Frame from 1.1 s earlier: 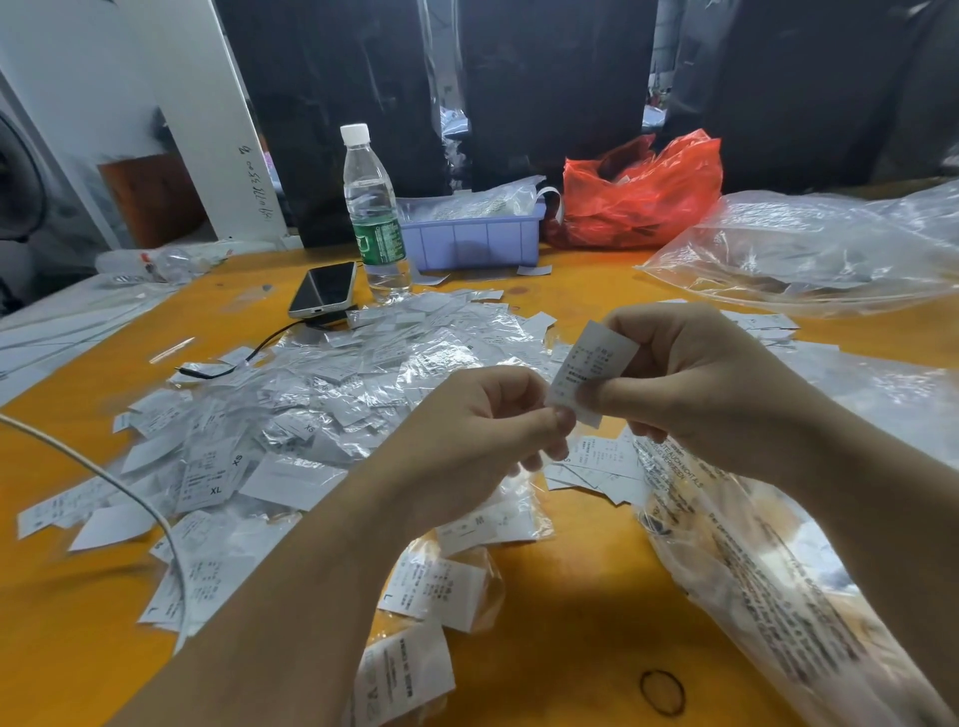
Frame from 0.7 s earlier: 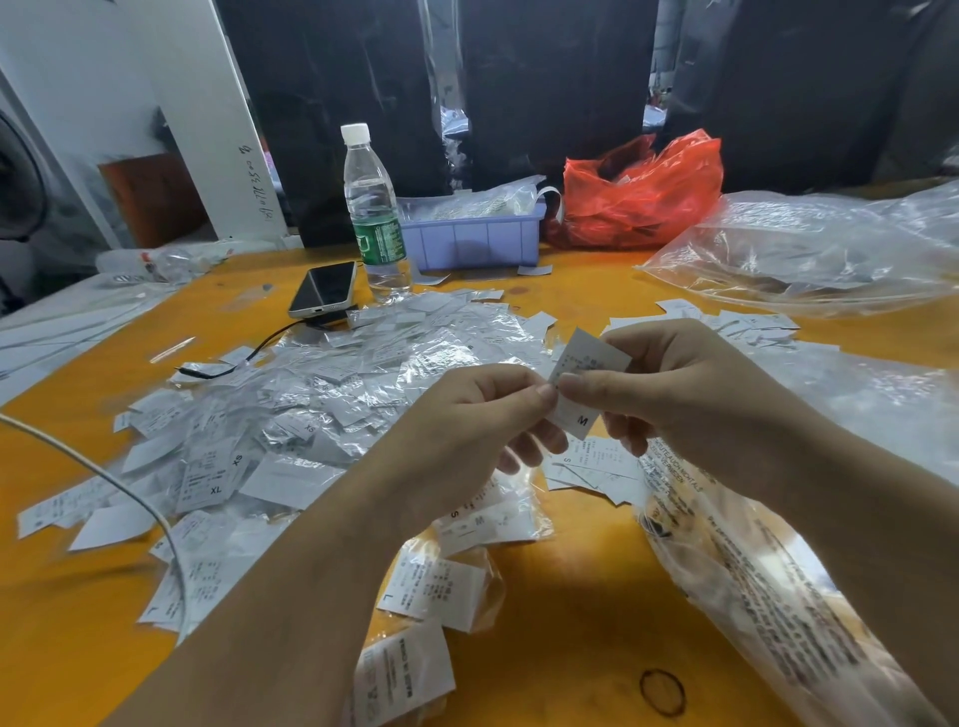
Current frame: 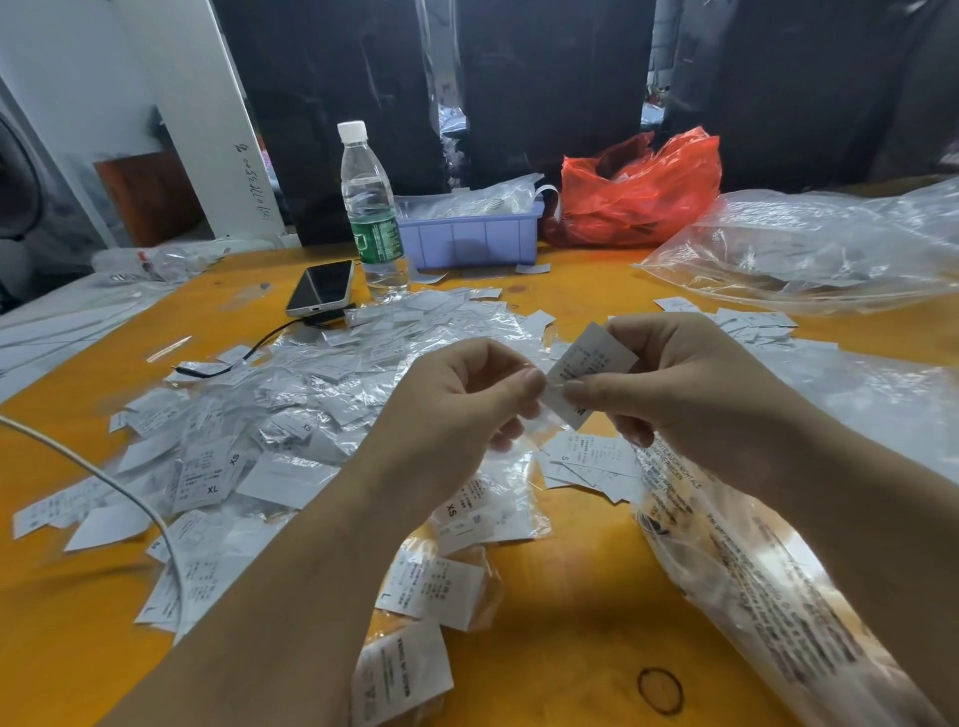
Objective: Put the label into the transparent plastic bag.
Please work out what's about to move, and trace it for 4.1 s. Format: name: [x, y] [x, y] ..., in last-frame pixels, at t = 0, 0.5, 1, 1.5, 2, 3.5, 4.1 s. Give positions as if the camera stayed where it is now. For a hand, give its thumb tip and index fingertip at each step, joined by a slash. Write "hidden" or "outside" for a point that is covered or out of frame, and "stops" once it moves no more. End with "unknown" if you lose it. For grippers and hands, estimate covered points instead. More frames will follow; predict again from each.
white printed label: [584, 375] [610, 357] [606, 362] [607, 355] [605, 372] [525, 434] [514, 455]
small transparent plastic bag: [520, 433] [525, 445] [530, 449] [530, 445] [532, 448] [525, 431] [515, 446]
left hand: [539, 376]/[541, 391] [558, 388]/[559, 402] [560, 393]/[563, 407] [552, 391]/[564, 401] [560, 394]/[568, 407] [552, 383]/[555, 398] [506, 405]/[497, 421]
right hand: [564, 396]/[569, 393] [591, 389]/[601, 386] [594, 391]/[598, 390] [585, 380]/[595, 380] [582, 404]/[594, 396] [548, 398]/[547, 410] [551, 396]/[537, 392]

